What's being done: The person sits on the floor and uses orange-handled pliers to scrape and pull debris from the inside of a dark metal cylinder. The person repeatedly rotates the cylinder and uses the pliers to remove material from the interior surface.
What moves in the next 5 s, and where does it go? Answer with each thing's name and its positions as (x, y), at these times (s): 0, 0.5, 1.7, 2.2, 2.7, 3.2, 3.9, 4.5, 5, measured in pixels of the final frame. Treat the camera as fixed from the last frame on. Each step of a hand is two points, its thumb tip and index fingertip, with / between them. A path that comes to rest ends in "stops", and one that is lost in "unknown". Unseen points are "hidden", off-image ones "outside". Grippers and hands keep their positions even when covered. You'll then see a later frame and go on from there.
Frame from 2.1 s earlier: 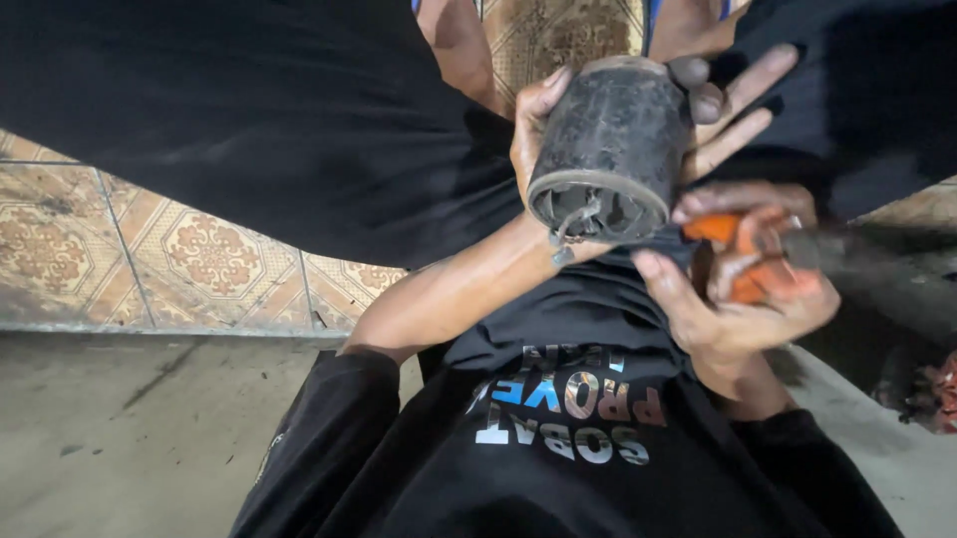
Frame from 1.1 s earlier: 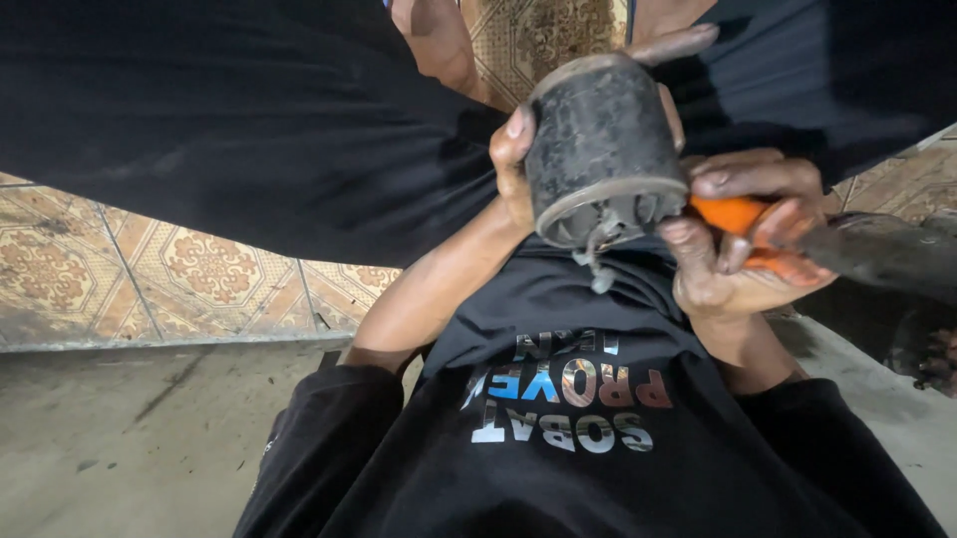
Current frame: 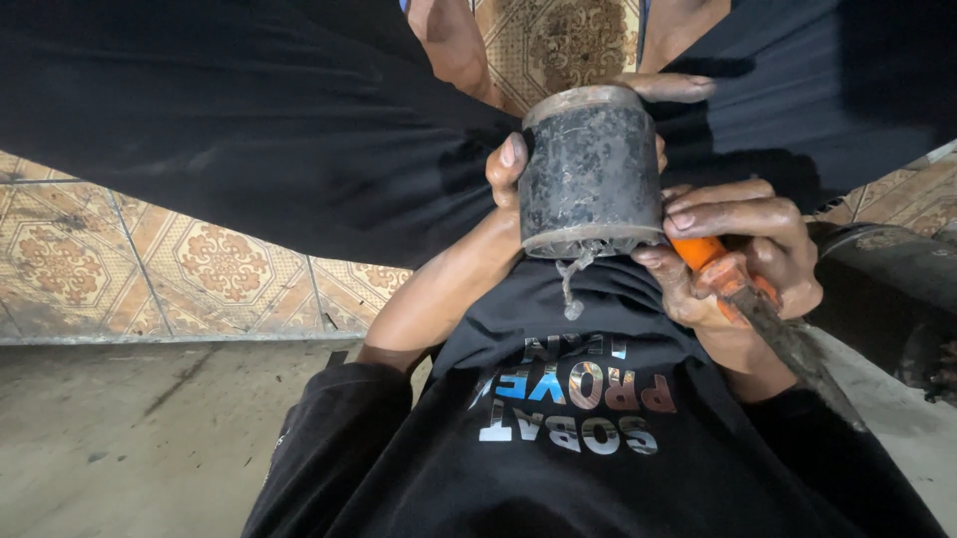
dark metal cylinder: (591, 170) (596, 158) (588, 139) (612, 148) (560, 124) (546, 118) (555, 127) (561, 130) (570, 109)
orange-handled pliers: (736, 290) (753, 255) (706, 198) (703, 182) (672, 193) (674, 197) (673, 228) (684, 254) (670, 267)
left hand: (518, 139)/(622, 95) (515, 142)/(661, 104) (527, 111)/(622, 66) (569, 128)/(629, 66) (489, 94)/(585, 60) (466, 89)/(559, 45) (476, 100)/(579, 59) (477, 78)/(584, 46) (480, 59)/(565, 26)
right hand: (647, 247)/(757, 239) (659, 221)/(718, 207) (708, 196)/(790, 258) (690, 148)/(744, 227) (678, 167)/(724, 255) (687, 216)/(724, 249) (679, 250)/(695, 235) (707, 275)/(691, 253) (704, 283)/(662, 277)

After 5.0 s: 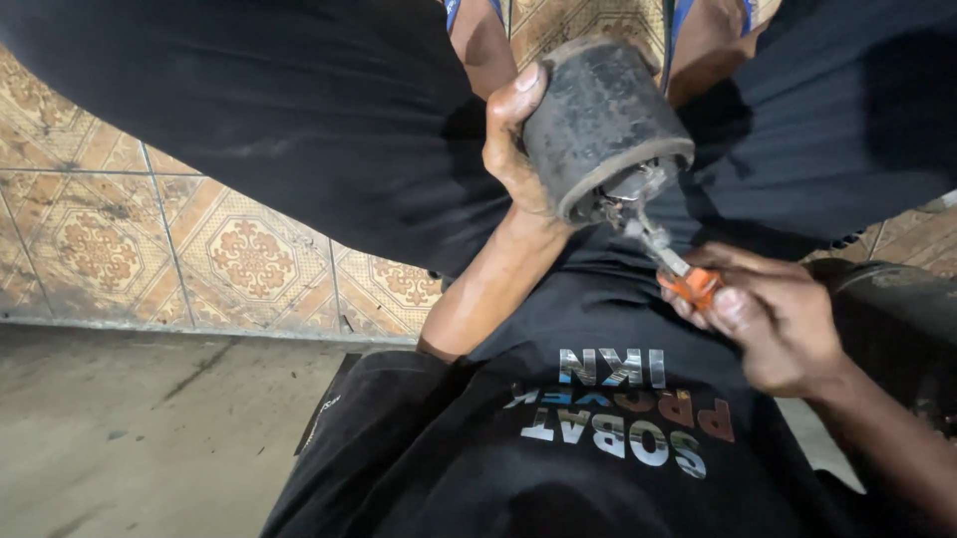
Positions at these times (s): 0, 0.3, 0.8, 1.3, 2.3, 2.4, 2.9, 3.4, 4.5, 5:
dark metal cylinder: (604, 129) (577, 136) (550, 151) (533, 148) (609, 185) (607, 138) (610, 128) (674, 129) (637, 77) (584, 83)
orange-handled pliers: (688, 281) (675, 274) (665, 291) (642, 300) (771, 305) (769, 306) (812, 239) (768, 195) (701, 196) (733, 279)
left hand: (526, 80)/(605, 56) (499, 88)/(575, 64) (480, 85)/(572, 50) (455, 76)/(583, 27) (469, 191)/(660, 68) (473, 129)/(595, 35) (478, 70)/(588, 29) (603, 53)/(703, 21) (558, 14)/(587, 6) (510, 42)/(552, 21)
right hand: (721, 296)/(679, 292) (686, 311)/(714, 294) (672, 334)/(714, 310) (685, 298)/(611, 307) (764, 353)/(794, 324) (737, 362)/(848, 365) (862, 243)/(806, 218) (786, 210)/(764, 198) (754, 188)/(689, 218) (765, 287)/(719, 322)

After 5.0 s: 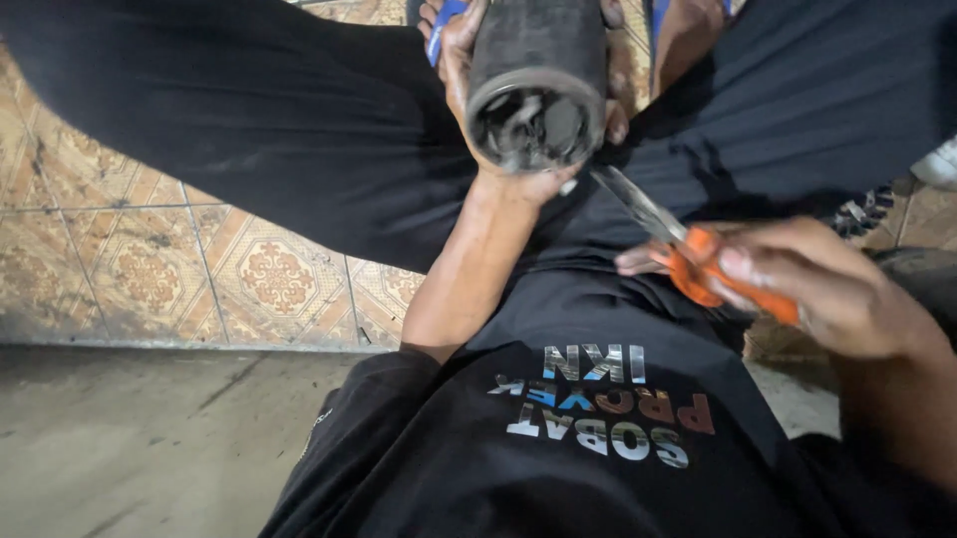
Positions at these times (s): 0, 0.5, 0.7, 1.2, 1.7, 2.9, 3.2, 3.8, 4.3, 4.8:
dark metal cylinder: (537, 81) (512, 135) (512, 138) (469, 121) (453, 136) (483, 156) (496, 149) (483, 122) (493, 124) (558, 95)
orange-handled pliers: (691, 254) (646, 294) (617, 290) (564, 284) (549, 270) (607, 264) (610, 261) (605, 246) (599, 246) (662, 225)
left hand: (465, 50)/(498, 27) (432, 83)/(604, 81) (434, 81)/(593, 76) (388, 90)/(511, 35) (362, 136)/(481, 58) (389, 165)/(501, 72) (398, 154)/(516, 70) (392, 101)/(508, 56) (402, 102)/(526, 57) (488, 43)/(512, 43)
right hand: (719, 259)/(684, 299) (660, 326)/(649, 321) (641, 296)/(659, 347) (603, 272)/(625, 324) (557, 292)/(547, 297) (619, 283)/(592, 266) (606, 285)/(608, 274) (618, 264)/(596, 260) (615, 266)/(593, 250) (695, 230)/(726, 285)

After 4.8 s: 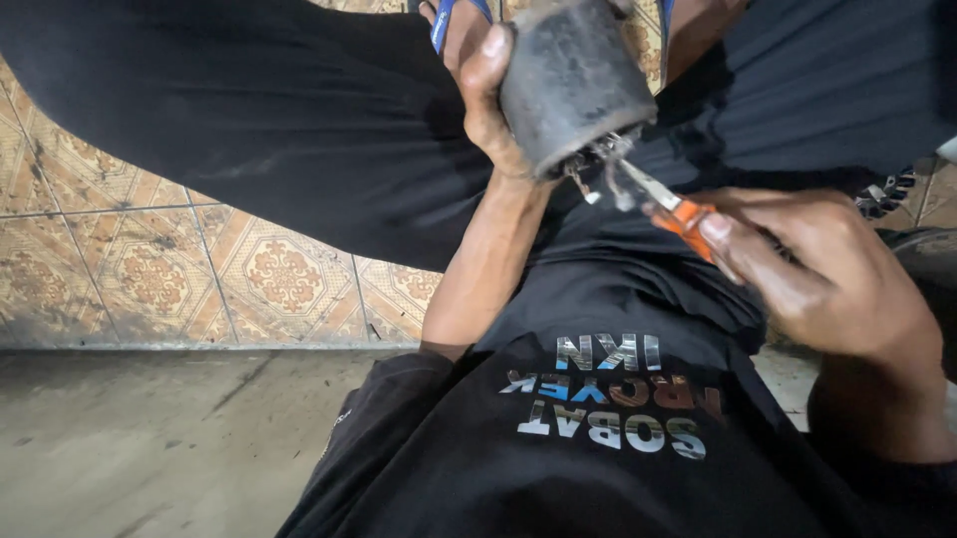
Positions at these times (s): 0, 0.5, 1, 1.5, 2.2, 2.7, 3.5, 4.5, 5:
dark metal cylinder: (573, 85) (596, 88) (538, 98) (559, 94) (603, 101) (555, 93) (671, 51) outside outside
orange-handled pliers: (682, 217) (702, 196) (672, 250) (658, 217) (667, 194) (606, 204) (818, 28) outside (658, 116)
left hand: (497, 33)/(522, 32) (535, 34)/(611, 11) (500, 47)/(569, 34) (475, 43)/(524, 29) (545, 43)/(584, 34) (471, 43)/(479, 69) (709, 202)/(553, 31) outside outside
right hand: (717, 222)/(750, 277) (728, 198)/(680, 196) (712, 245)/(657, 234) (683, 210)/(656, 234) (687, 203)/(650, 214) (644, 209)/(590, 221) (770, 119)/(738, 121) outside (684, 151)/(628, 142)

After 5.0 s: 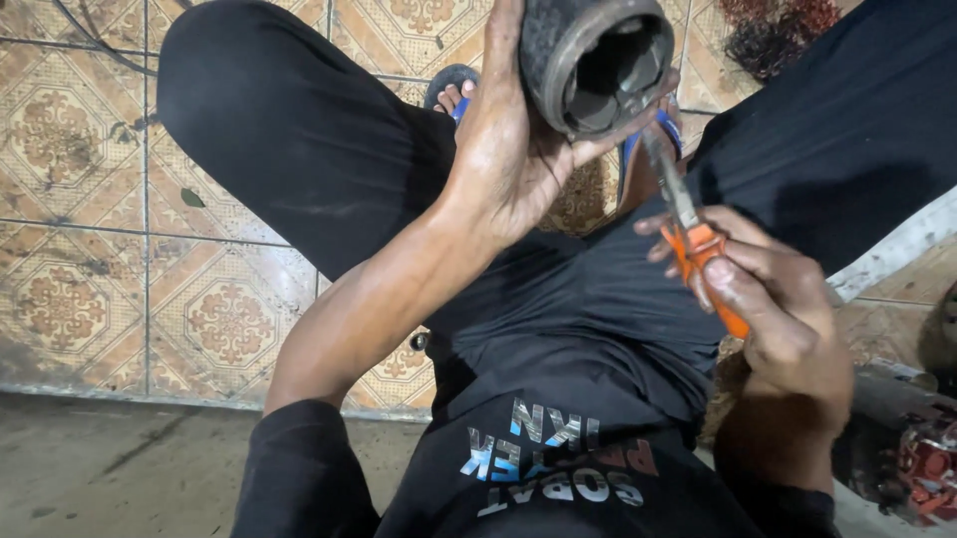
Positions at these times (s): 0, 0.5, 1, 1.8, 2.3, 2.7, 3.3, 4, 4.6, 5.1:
dark metal cylinder: (595, 60) (606, 82) (602, 88) (575, 81) (588, 88) (597, 74) (598, 76) (576, 50) (600, 67) (605, 65)
orange-handled pliers: (694, 244) (709, 112) (666, 111) (672, 121) (701, 148) (663, 139) (711, 148) (802, 198) (647, 238) (617, 221)
left hand: (520, 9)/outside (549, 22)/(585, 41) (551, 23)/(583, 45) (478, 9)/outside (520, 12)/(553, 12) (541, 0)/(580, 13) (547, 3)/(571, 5) outside (518, 22)/(549, 14) (541, 12)/outside
right hand: (716, 270)/(666, 257) (715, 166)/(739, 197) (661, 148)/(744, 154) (682, 144)/(708, 205) (741, 234)/(758, 179) (704, 192)/(730, 214) (701, 207)/(758, 186) (866, 225)/(765, 220) (706, 244)/(619, 249) (656, 229)/(584, 232)

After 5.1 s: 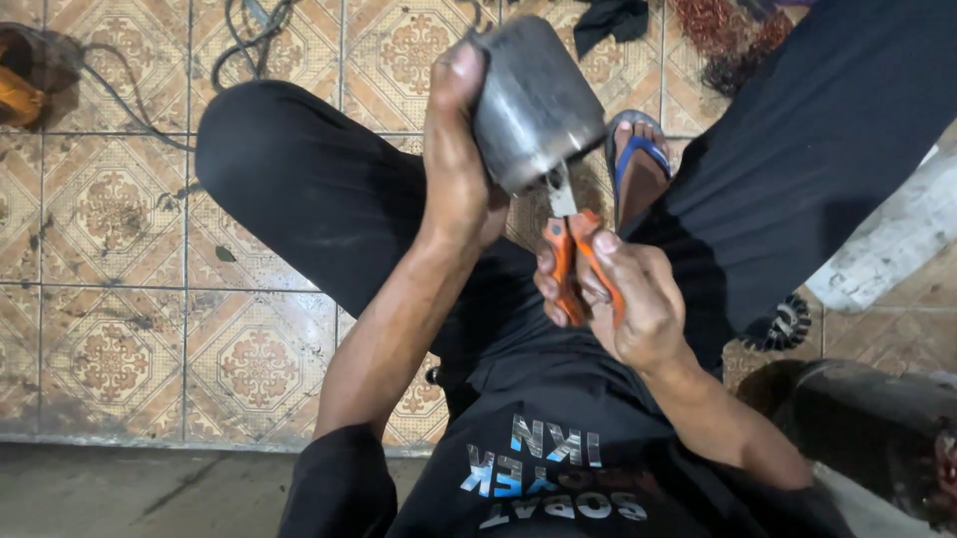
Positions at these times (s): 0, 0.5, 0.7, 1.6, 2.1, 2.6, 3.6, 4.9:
dark metal cylinder: (535, 102) (541, 102) (535, 112) (566, 131) (535, 126) (521, 129) (535, 136) (476, 124)
orange-handled pliers: (570, 232) (583, 258) (576, 280) (593, 260) (572, 282) (583, 296) (589, 289) (555, 323)
left hand: (467, 66)/(498, 51) (460, 49)/(514, 54) (445, 63)/(498, 66) (494, 68)/(522, 89) (448, 75)/(481, 96) (436, 83)/(470, 103) (455, 87)/(500, 97) (384, 81)/(443, 71)
right hand: (601, 234)/(546, 244) (589, 291)/(565, 273) (613, 302)/(552, 286) (595, 284)/(574, 284) (587, 306)/(561, 304) (605, 308)/(558, 295) (601, 312)/(572, 323) (571, 343)/(547, 346)

